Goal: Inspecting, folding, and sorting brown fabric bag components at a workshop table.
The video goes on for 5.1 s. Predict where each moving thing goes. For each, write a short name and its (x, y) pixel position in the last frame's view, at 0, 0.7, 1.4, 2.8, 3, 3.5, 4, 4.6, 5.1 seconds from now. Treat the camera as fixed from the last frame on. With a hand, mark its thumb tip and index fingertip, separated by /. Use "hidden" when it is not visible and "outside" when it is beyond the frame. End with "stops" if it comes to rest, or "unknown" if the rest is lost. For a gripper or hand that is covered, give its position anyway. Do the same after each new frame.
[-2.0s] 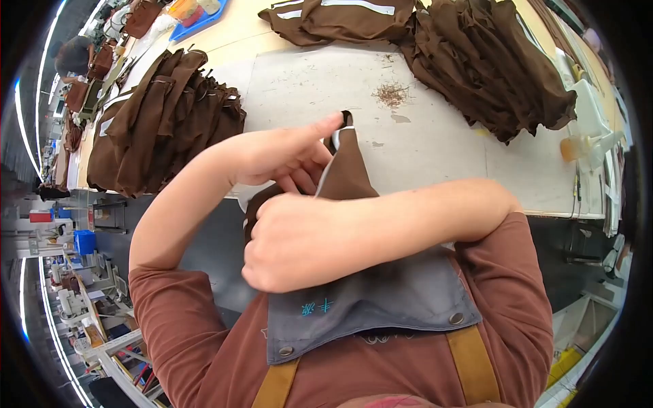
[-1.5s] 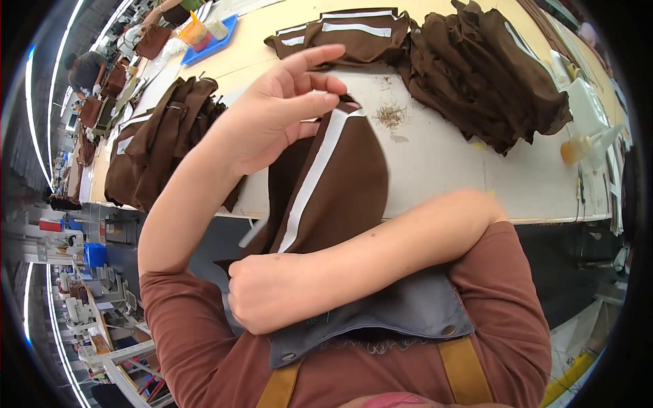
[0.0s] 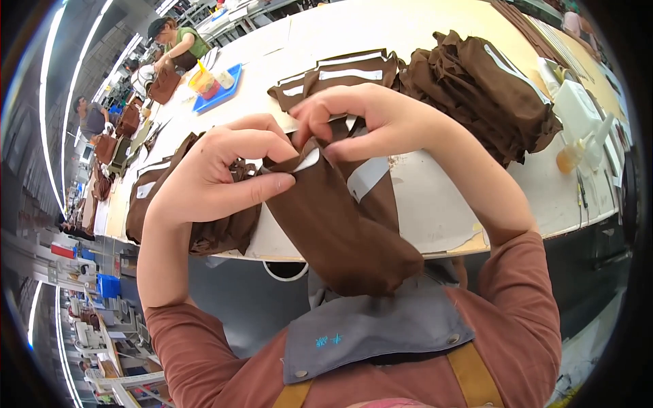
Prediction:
brown fabric bag lining with white patch: (342, 219) (337, 241) (338, 248) (213, 160) (164, 181) (189, 202) (184, 197) stops
brown fabric bag lining with white strips: (352, 71) (352, 71) (352, 71) (352, 71) (352, 71) (352, 71) (351, 87) (260, 182) (275, 259)
left hand: (284, 182)/(287, 167) (287, 184)/(289, 181) (300, 204)/(304, 205) (122, 94)/(120, 73) (88, 162)/(87, 155) (167, 195)/(164, 187) (277, 265)/(280, 256) (291, 216)/(284, 195) (309, 248)/(305, 237)
right hand: (332, 157)/(330, 140) (325, 168)/(318, 159) (325, 198)/(331, 194) (330, 125)/(322, 97) (357, 136)/(351, 125) (371, 129)/(371, 118) (399, 59)/(400, 59) (318, 177)/(316, 171) (327, 260)/(323, 246)

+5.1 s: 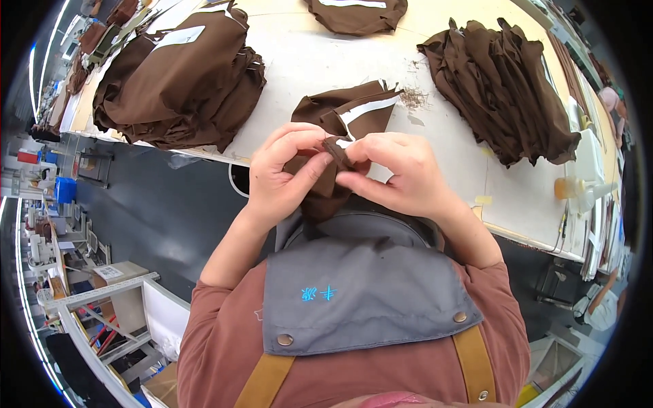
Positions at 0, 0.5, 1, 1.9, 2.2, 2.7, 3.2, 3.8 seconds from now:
brown fabric bag lining with white strips: (335, 138) (365, 169) (356, 138) (445, 99) (436, 127) (408, 140) (405, 142) (398, 132)
left hand: (322, 156)/(326, 139) (331, 154)/(348, 142) (322, 144)/(335, 129) (349, 102)/(348, 85) (354, 120)/(350, 117) (361, 128)/(360, 136) (357, 146)/(358, 145) (348, 144)/(361, 145)
right hand: (347, 175)/(351, 154) (362, 130)/(353, 102) (366, 135)/(356, 126) (414, 102)/(421, 90) (405, 118)/(409, 112) (393, 135)/(388, 135) (386, 137)/(378, 144) (391, 148)/(384, 150)

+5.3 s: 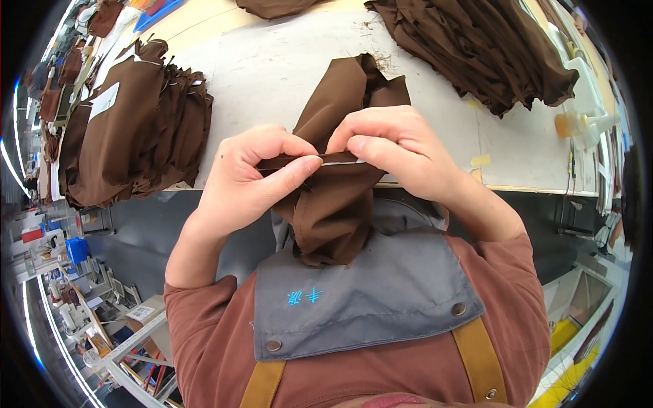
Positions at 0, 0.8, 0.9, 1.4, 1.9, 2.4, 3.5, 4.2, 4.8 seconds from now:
brown fabric bag lining with white strips: (335, 184) (294, 157) (289, 155) outside (251, 175) (313, 177) (334, 188) (330, 196) (304, 134)
left hand: (312, 162)/(311, 162) (363, 77)/(308, 107) (331, 57)/(303, 82) outside (204, 123)/(227, 94) (220, 130)/(222, 109) (264, 142)/(263, 139) (257, 142)/(289, 153) (260, 81)/(212, 5)
right hand: (356, 145)/(344, 153) (265, 269)/(260, 258) (264, 274)/(258, 262) (256, 277)/(227, 292) (285, 142)/(255, 70) (308, 96)/(306, 87) (317, 128)/(317, 117) (323, 143)/(323, 141) outside

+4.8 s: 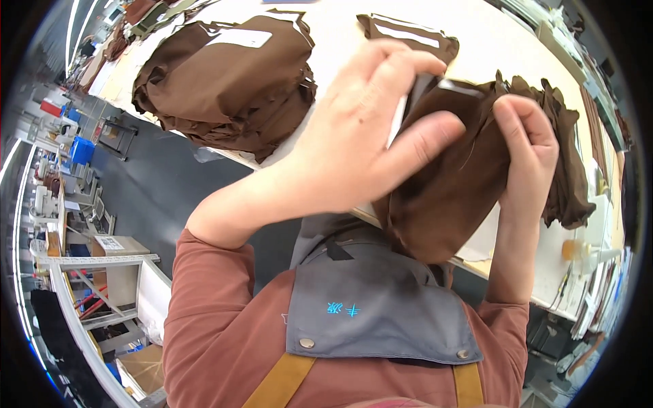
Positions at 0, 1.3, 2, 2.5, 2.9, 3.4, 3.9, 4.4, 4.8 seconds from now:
brown fabric bag lining with white strips: (449, 173) (201, 56) stops
brown fabric bag lining with white strips: (413, 37) (409, 51) (435, 99) (420, 172) (424, 177) (407, 199) (402, 200) (408, 206) (409, 210)
left hand: (438, 127)/(438, 60) (142, 78)/(139, 66) (352, 149)/(364, 131) (371, 168)/(392, 146) (379, 188)/(399, 174) (369, 189)/(387, 179) (368, 185)/(384, 177) (386, 185)/(390, 180) (395, 194)/(398, 194)
right hand: (500, 105)/(496, 102) (446, 56)/(456, 62) (437, 132)/(452, 133) (392, 230)/(402, 229) (392, 242)/(396, 239) (427, 182)/(426, 159) (424, 182)/(421, 175) (424, 192)/(424, 187) (419, 198)/(416, 196)

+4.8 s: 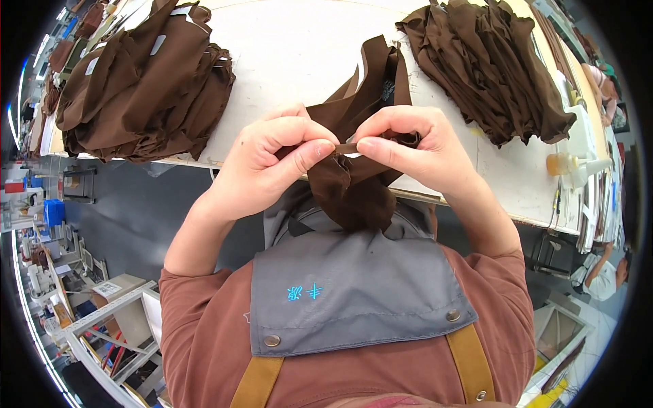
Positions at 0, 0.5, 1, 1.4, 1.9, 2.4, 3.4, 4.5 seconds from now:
brown fabric bag lining with white strips: (357, 163) (361, 149) (361, 134) (354, 110) (352, 109) (366, 54) (350, 146) (349, 145)
left hand: (330, 150)/(334, 150) (334, 163)/(338, 159) (340, 164)/(339, 162) (339, 99)/(340, 100) (372, 32)/(383, 30) (344, 34)/(365, 4) (313, 93)/(309, 107) (311, 128)/(331, 119)
right hand: (361, 147)/(358, 146) (363, 158)/(365, 158) (361, 162)/(360, 162) (321, 183)/(329, 182) (281, 233)/(278, 228) (405, 133)/(399, 110) (366, 122)/(381, 105) (369, 123)/(363, 111)

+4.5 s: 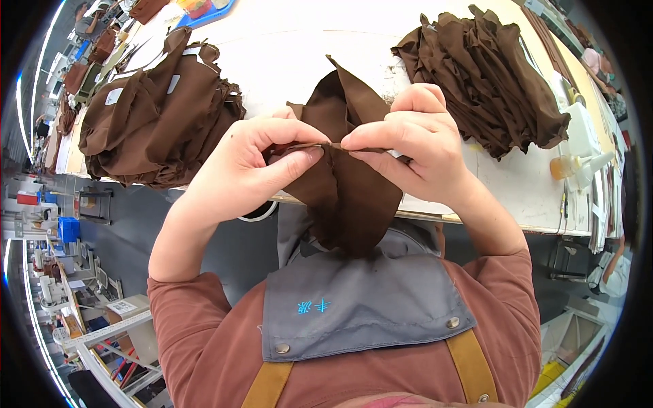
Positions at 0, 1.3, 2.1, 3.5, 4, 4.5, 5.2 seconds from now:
brown fabric bag lining with white strips: (342, 173) (350, 179) (344, 181) (353, 181) (354, 181) (348, 177) (349, 179)
left hand: (309, 161)/(326, 151) (316, 168)/(313, 167) (310, 141)/(317, 171) (330, 169)/(332, 165) (335, 168)/(337, 164) (312, 139)/(328, 159) (334, 161)/(336, 157)
right hand: (360, 153)/(351, 143) (354, 152)/(362, 155) (363, 162)/(363, 163) (371, 149)/(369, 166) (358, 167)/(359, 166) (359, 164)/(354, 159) (358, 156)/(354, 160)

